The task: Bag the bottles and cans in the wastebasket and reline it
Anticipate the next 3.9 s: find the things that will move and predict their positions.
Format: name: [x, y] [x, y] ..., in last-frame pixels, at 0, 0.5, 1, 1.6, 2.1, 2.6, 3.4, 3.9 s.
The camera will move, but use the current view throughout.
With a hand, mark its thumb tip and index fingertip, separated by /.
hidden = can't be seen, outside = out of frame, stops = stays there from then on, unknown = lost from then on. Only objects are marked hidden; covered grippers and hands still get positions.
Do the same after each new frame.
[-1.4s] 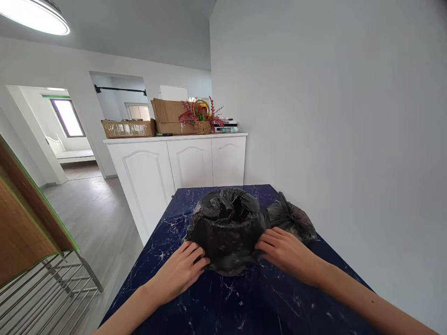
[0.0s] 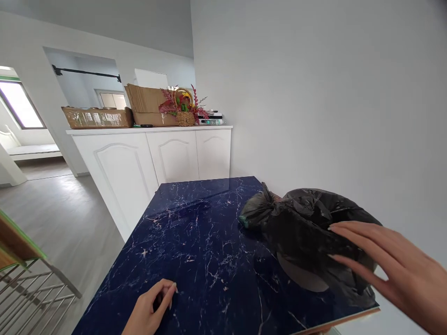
open black bin liner: [323, 233] [332, 236] stops
right hand: [350, 259]/[333, 233] [257, 276]/[257, 288] [259, 277]/[258, 291] [259, 279]/[258, 295] [261, 284]/[260, 297] [260, 285]/[259, 296] [249, 256]/[248, 247] [247, 232]/[247, 218]

